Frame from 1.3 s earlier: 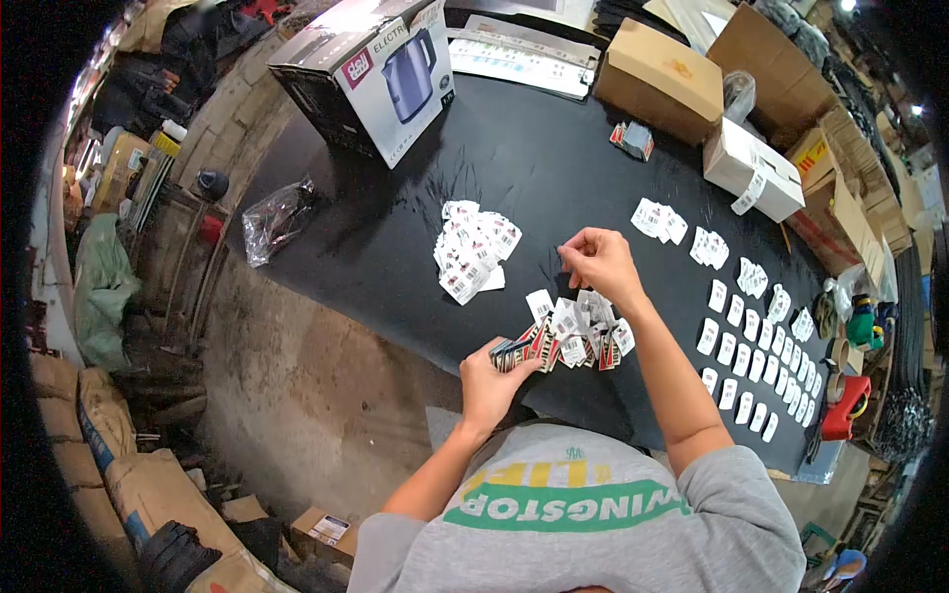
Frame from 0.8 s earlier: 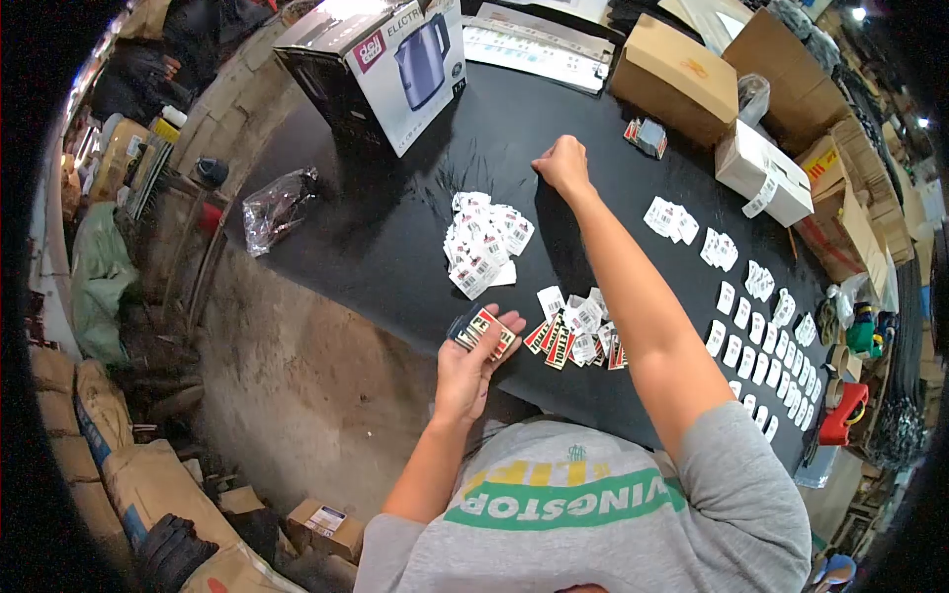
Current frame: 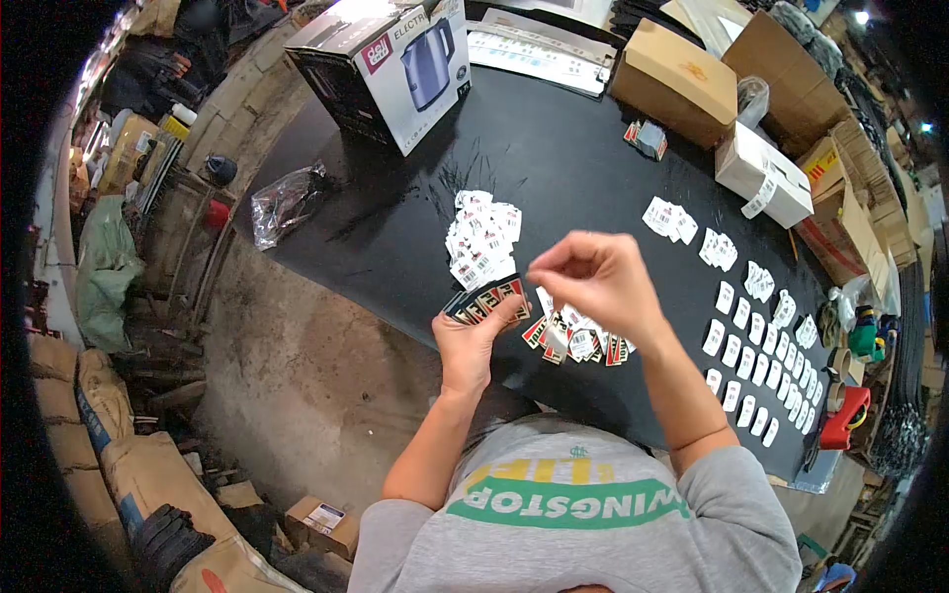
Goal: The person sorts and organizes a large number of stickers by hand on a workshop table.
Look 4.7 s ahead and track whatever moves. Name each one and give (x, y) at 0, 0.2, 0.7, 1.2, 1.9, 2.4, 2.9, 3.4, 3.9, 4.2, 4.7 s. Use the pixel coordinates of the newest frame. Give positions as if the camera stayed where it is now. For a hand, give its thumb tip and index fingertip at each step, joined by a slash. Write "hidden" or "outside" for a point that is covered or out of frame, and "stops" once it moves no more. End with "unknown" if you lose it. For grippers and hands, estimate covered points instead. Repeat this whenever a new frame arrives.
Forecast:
stack of red and black printed tags: (486, 302) (487, 303) (486, 317) (506, 324) (515, 352) (466, 340) (475, 321) (470, 302) (476, 306) (483, 306) (497, 316)
white barcode tag with black string: (556, 339) (546, 360) (530, 353) (522, 347) (569, 318) hidden hidden hidden hidden hidden hidden
white barcode tag with black string: hidden hidden hidden hidden hidden (510, 223) (532, 175) (552, 347) (555, 351) (556, 352) (521, 355)
left hand: (515, 298)/(509, 289) (517, 297)/(510, 293) (508, 301)/(503, 290) (510, 310)/(513, 297) (543, 360)/(528, 356) (501, 340)/(491, 333) (487, 309)/(494, 302) (501, 294)/(493, 289) (504, 296)/(496, 290) (512, 295)/(503, 289) (512, 300)/(513, 289)
right hand: (540, 273)/(539, 270) (535, 291)/(536, 288) (532, 295)/(530, 288) (543, 286)/(535, 284) (555, 244)/(560, 246) (522, 184)/(511, 183) (545, 128)/(539, 120) (519, 294)/(520, 296) (527, 300)/(530, 305) (535, 296)/(539, 300) (536, 301)/(528, 294)

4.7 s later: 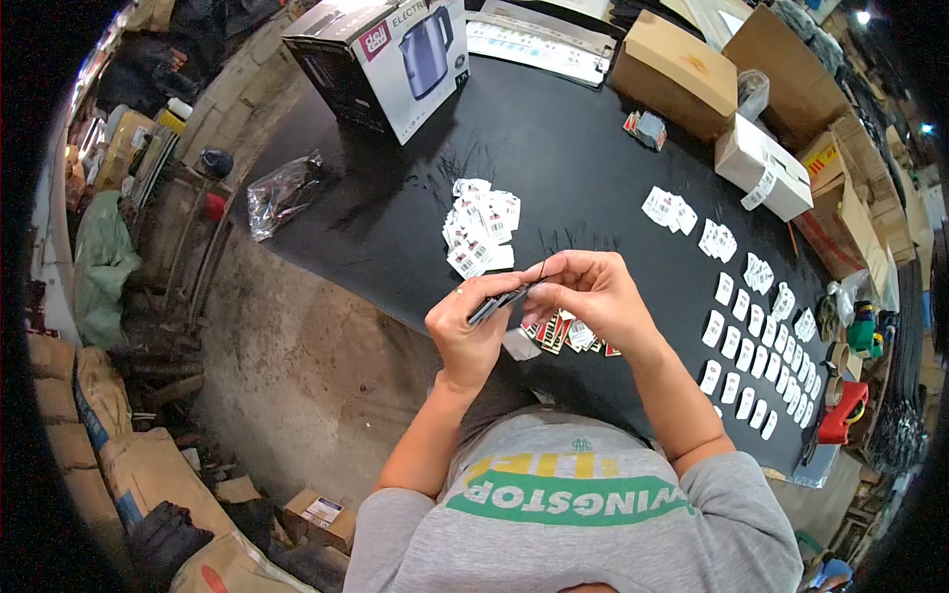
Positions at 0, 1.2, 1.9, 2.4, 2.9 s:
stack of red and black printed tags: (495, 304) (471, 316) (440, 292) (439, 291) (487, 304)
white barcode tag with black string: (520, 344) (549, 312) hidden hidden hidden
white barcode tag with black string: hidden (506, 213) (479, 258) (496, 292) hidden
left hand: (511, 288)/(511, 276) (477, 307)/(488, 302) (461, 282)/(457, 278) (469, 278)/(459, 277) (483, 287)/(494, 268)
right hand: (536, 288)/(527, 281) (487, 166)/(495, 180) (503, 144)/(490, 145) (491, 270)/(491, 262) (526, 258)/(513, 255)

